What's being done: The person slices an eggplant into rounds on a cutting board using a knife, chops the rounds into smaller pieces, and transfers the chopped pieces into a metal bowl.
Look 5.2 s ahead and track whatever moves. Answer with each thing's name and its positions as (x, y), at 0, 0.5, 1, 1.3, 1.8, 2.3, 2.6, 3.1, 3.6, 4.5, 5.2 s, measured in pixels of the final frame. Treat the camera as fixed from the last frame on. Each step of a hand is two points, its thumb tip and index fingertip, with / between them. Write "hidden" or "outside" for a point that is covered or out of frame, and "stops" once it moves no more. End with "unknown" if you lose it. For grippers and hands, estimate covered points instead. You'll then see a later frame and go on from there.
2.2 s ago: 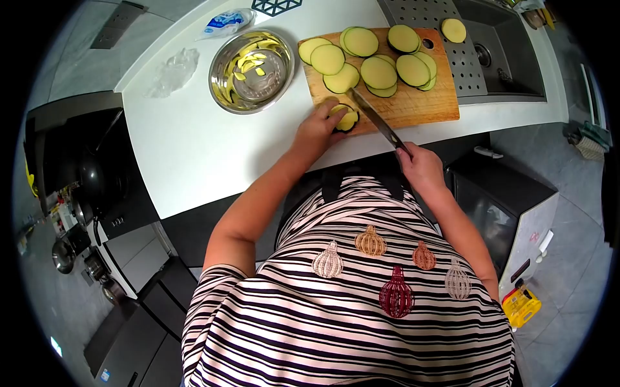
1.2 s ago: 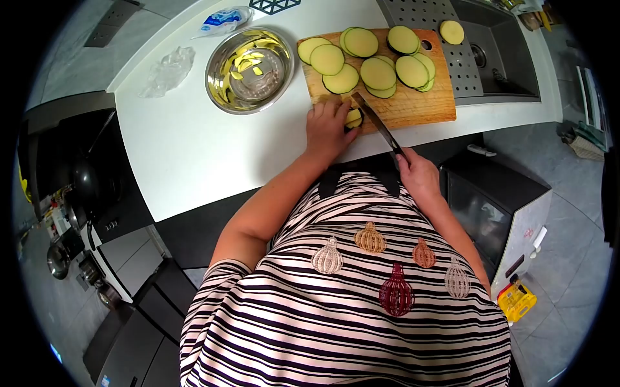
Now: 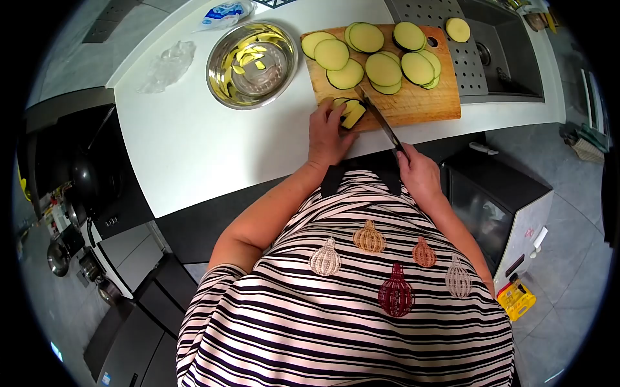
steel cleaver with wooden handle: (380, 118) (381, 119) (384, 118) (375, 126) (367, 117) (363, 117) (369, 127) (355, 106) (392, 133) (381, 130) (362, 66)
stack of eggplant strips: (350, 113) (353, 112) (353, 112) (353, 110) (352, 109) (351, 111) (352, 110) (350, 109) (349, 108) (356, 114) (251, 63)
left hand: (353, 134)/(343, 102) (358, 133)/(357, 105) (357, 127)/(354, 113) (357, 125)/(355, 115) (356, 124)/(356, 111) (347, 132)/(341, 120) (347, 127)/(343, 118) (345, 126)/(341, 116) (321, 107)/(317, 99) (374, 115)/(363, 96) (260, 52)/(254, 46)
right hand: (400, 154)/(401, 146) (398, 153)/(398, 144) (406, 155)/(405, 144) (405, 162)/(403, 152) (399, 144)/(399, 141) (394, 148)/(396, 144) (399, 156)/(403, 156) (382, 137)/(392, 142) (421, 162)/(423, 150) (388, 154)/(388, 163) (389, 106)/(388, 104)

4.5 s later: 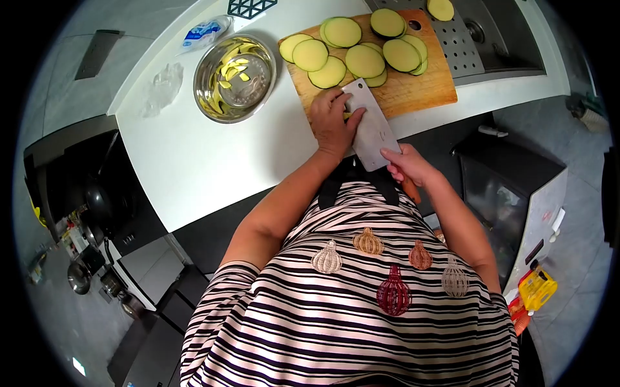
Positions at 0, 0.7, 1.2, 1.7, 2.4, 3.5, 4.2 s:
steel cleaver with wooden handle: (372, 126) (332, 63) (356, 96) (323, 106) (391, 126) (391, 128) (392, 121)
stack of eggplant strips: (345, 112) (232, 78) stops
stack of eggplant rounds: (310, 56) (310, 56) (310, 56) (310, 56) (310, 56) (323, 55) (335, 107)
left hand: (361, 111)/(347, 93) (234, 68)/(227, 63) (325, 135)/(331, 126) (242, 86)/(234, 73) (297, 84)/(285, 67) (329, 65)/(309, 34) (343, 127)/(343, 87)
right hand: (381, 149)/(383, 158) (366, 100)/(367, 98) (391, 128)/(394, 126) (377, 116)/(368, 100) (425, 160)/(429, 148) (423, 161)/(428, 153) (420, 153)/(424, 149)

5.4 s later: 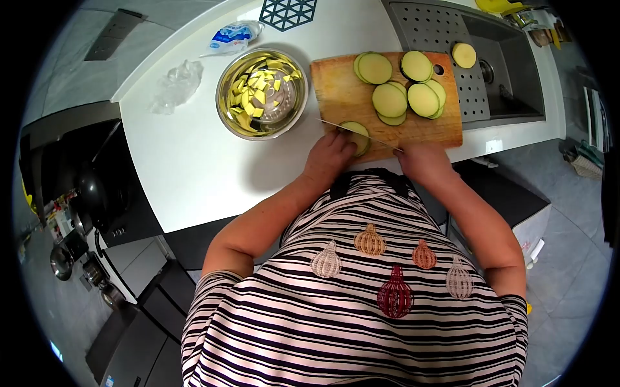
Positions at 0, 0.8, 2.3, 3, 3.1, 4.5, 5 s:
steel cleaver with wooden handle: (361, 135) (365, 150) (356, 146) (405, 143) (406, 142) (406, 142) (391, 141)
left hand: (347, 157)/(353, 149) (347, 161)/(348, 150) (344, 165)/(347, 156) (357, 117)/(363, 108) (356, 113)/(364, 105) (340, 160)/(371, 125) (362, 141)/(338, 108)
right hand: (399, 156)/(403, 153) (407, 172)/(412, 170) (388, 169)/(391, 164) (415, 181)/(417, 179) (415, 180)/(417, 179) (411, 179)/(413, 178) (409, 175)/(411, 171)

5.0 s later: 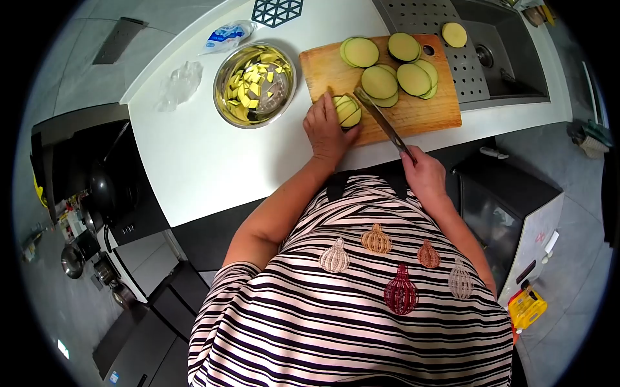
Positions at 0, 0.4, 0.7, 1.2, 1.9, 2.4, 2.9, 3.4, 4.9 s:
steel cleaver with wooden handle: (382, 121) (369, 114) (374, 106) (362, 118) (349, 111) (341, 112) (349, 98) (345, 119) (302, 120)
stack of eggplant rounds: (345, 111) (345, 111) (344, 112) (343, 112) (341, 114) (342, 114) (341, 117) (345, 120) (340, 100)
left hand: (355, 125)/(326, 93) (361, 126)/(329, 92) (359, 131)/(329, 94) (349, 129)/(338, 115) (340, 127)/(329, 117) (343, 125)/(332, 113) (333, 107)/(334, 103) (334, 131)/(327, 121) (282, 85)/(280, 79)
right hand: (403, 154)/(406, 151) (395, 144)/(399, 141) (397, 140)/(400, 135) (392, 148)/(394, 143) (380, 140)/(387, 141) (369, 136)/(376, 137) (371, 130)/(379, 133) (376, 147)/(384, 147) (336, 143)/(335, 135)

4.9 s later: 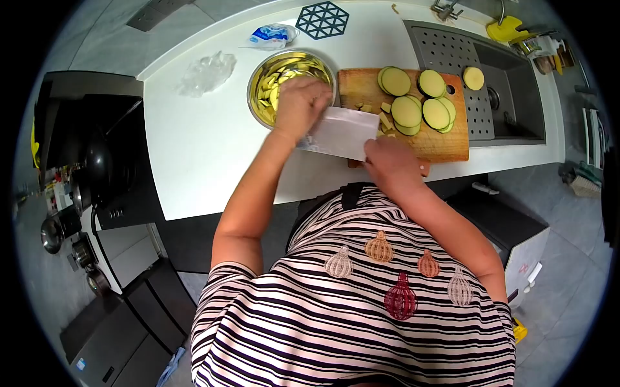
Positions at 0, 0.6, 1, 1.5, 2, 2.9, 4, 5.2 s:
steel cleaver with wooden handle: (343, 134) (425, 174) (407, 175) (402, 172) (403, 170) (377, 163) (345, 102) (488, 137)
stack of eggplant rounds: (381, 122) (385, 131) (384, 132) (387, 134) (385, 138) (375, 132) (290, 90) (290, 90)
left hand: (328, 97)/(328, 90) (381, 129)/(381, 111) (377, 147)/(389, 116) (390, 150)/(393, 123) (386, 153)/(391, 132) (388, 142)/(381, 126) (356, 107)/(331, 78) (410, 141)/(420, 109)
right hand: (370, 160)/(372, 153) (435, 200)/(429, 203) (412, 197)/(406, 201) (408, 194)/(403, 200) (408, 193)/(402, 198) (376, 184)/(370, 189) (363, 142)/(362, 142) (488, 173)/(486, 173)

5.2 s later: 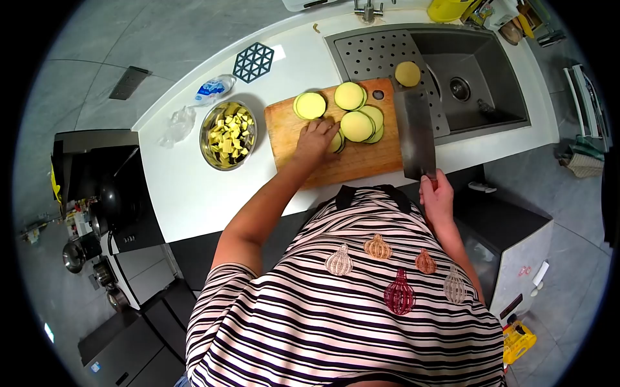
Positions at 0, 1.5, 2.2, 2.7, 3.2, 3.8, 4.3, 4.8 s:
steel cleaver with wooden handle: (417, 136) (338, 162) (336, 173) (345, 170) (307, 160) (306, 153) (307, 163) (301, 156)
stack of eggplant rounds: (330, 139) hidden (301, 156) stops
left hand: (336, 159)/(338, 125) (309, 170)/(316, 147) (302, 172)/(294, 138) (299, 174)/(294, 141) (298, 175)/(300, 159) (299, 176)/(300, 161) (296, 175)/(296, 163) (296, 174)/(295, 165)
right hand: (422, 177)/(421, 177) (349, 200)/(356, 195) (358, 203)/(360, 192) (364, 200)/(368, 196) (335, 175)/(338, 171) (335, 170)/(340, 168) (333, 178)/(341, 178) (326, 172)/(330, 169)

